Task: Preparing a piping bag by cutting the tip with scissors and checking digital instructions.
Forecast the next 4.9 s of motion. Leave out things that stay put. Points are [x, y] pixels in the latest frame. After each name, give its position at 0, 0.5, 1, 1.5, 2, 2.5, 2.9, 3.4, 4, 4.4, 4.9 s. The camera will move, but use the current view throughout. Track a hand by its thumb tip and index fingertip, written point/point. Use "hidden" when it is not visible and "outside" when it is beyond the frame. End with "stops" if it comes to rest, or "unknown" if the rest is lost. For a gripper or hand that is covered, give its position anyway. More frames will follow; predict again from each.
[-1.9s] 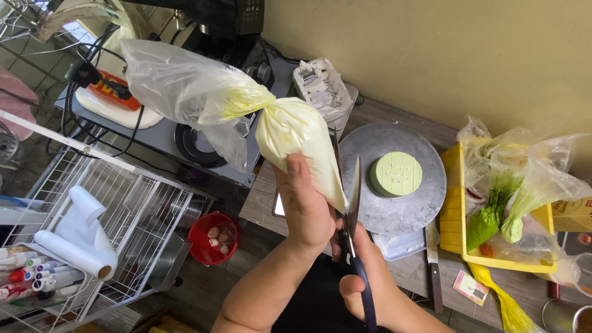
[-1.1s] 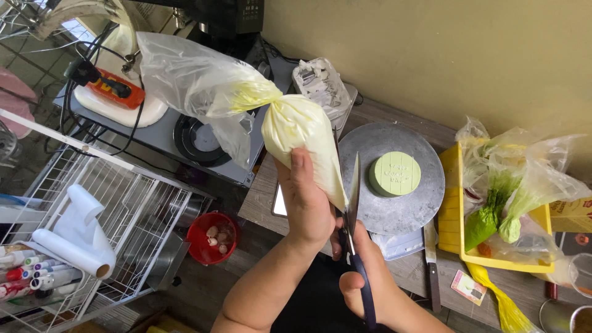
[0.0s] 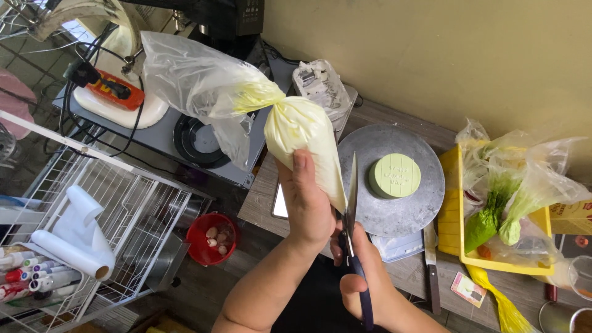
piping bag of pale cream: [301, 139] [300, 136] [303, 134] [301, 133] [304, 133] [317, 104] [336, 111] [332, 111] stops
left hand: [295, 156]/[292, 125] [295, 152]/[292, 119] [296, 150]/[291, 119] [296, 149]/[292, 120] [297, 147]/[302, 115] [311, 123]/[324, 94] [334, 135]/[337, 98] [331, 134]/[334, 100] stops
right hand: [358, 284]/[332, 225] [361, 282]/[331, 225] [366, 286]/[330, 223] [367, 286]/[331, 221] [368, 286]/[331, 226] [370, 292]/[332, 236] [356, 274]/[333, 236] [375, 287]/[332, 233] [366, 278]/[333, 230] [372, 284]/[333, 230] [377, 282]/[332, 234]

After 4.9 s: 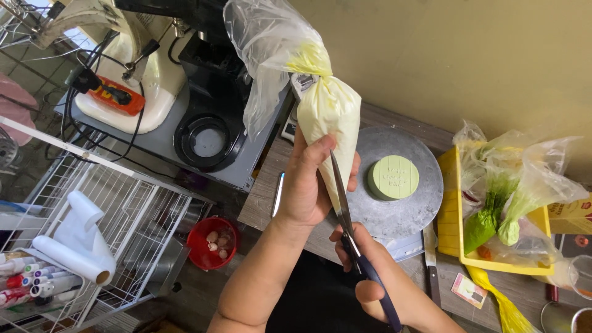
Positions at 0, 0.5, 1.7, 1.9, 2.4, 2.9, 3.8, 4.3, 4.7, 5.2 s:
piping bag of pale cream: [329, 116] [329, 116] [327, 116] [277, 113] [275, 148] [282, 157] [252, 148] [273, 143] stops
scissors with dark blue handles: [349, 234] [348, 233] [348, 240] [355, 259] [384, 200] [378, 199] [361, 221] [342, 242] [339, 236] [339, 237]
left hand: [328, 140]/[332, 105] [329, 140]/[331, 107] [309, 129]/[328, 102] [253, 124]/[302, 118] [255, 167]/[308, 161] [263, 174]/[317, 168] [228, 166]/[284, 153] [248, 163]/[308, 160] [252, 165]/[308, 161] [254, 165]/[305, 155]
right hand: [377, 287]/[332, 238] [372, 284]/[333, 237] [339, 268]/[331, 241] [349, 247]/[340, 263] [338, 222]/[359, 199] [336, 223]/[354, 199] [333, 239]/[341, 223] [349, 289]/[325, 228] [348, 286]/[326, 221] [345, 285]/[325, 221]

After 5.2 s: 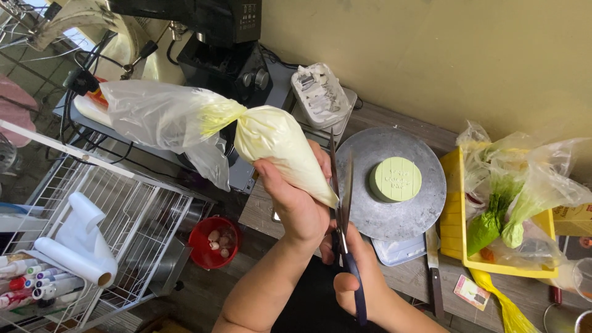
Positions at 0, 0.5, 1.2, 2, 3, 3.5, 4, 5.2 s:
piping bag of pale cream: [274, 143] [276, 142] [277, 142] [278, 142] [303, 153] [347, 180] [378, 166] [473, 236]
scissors with dark blue handles: [340, 237] [342, 236] [341, 236] [340, 233] [326, 216] [324, 207] stops
left hand: [253, 166]/[305, 154] [256, 165]/[306, 148] [257, 166]/[307, 150] [257, 161]/[309, 158] [303, 162]/[309, 156] [344, 194]/[351, 176] [396, 153]/[393, 140] [390, 210]/[396, 206]
right hand: [347, 285]/[326, 220] [349, 286]/[326, 221] [350, 286]/[326, 221] [353, 284]/[323, 225] [311, 220]/[344, 201] [366, 210]/[370, 190] [356, 187]/[351, 168] [571, 250]/[503, 247]

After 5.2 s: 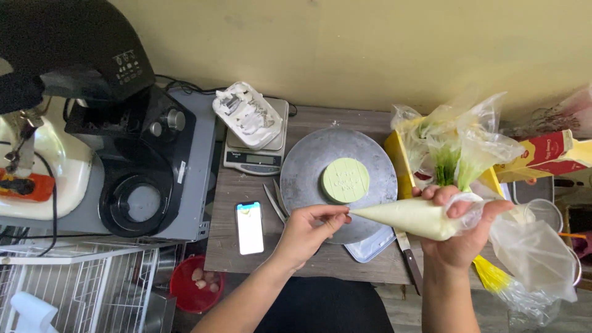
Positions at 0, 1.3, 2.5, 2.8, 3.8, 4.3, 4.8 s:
piping bag of pale cream: [426, 218] [445, 213] [400, 209] [387, 203] [380, 201] stops
left hand: [341, 218]/[348, 210] [250, 170]/[247, 140] [288, 208]/[291, 210] [300, 228]/[307, 232] stops
right hand: [512, 211]/[453, 225] [516, 209]/[471, 191] [434, 199]/[405, 192] [406, 185]/[390, 186] [391, 181]/[380, 189] stops

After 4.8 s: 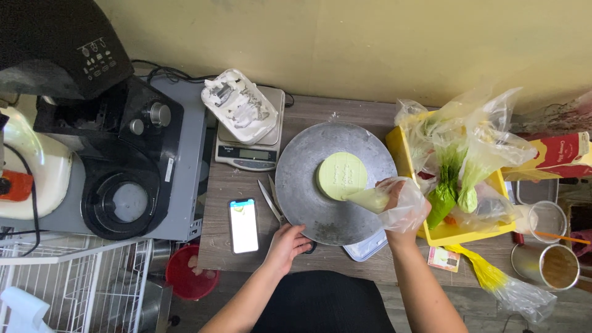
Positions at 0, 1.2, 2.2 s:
left hand: [302, 226]/[304, 226] [291, 220]/[292, 222] [284, 217]/[287, 218]

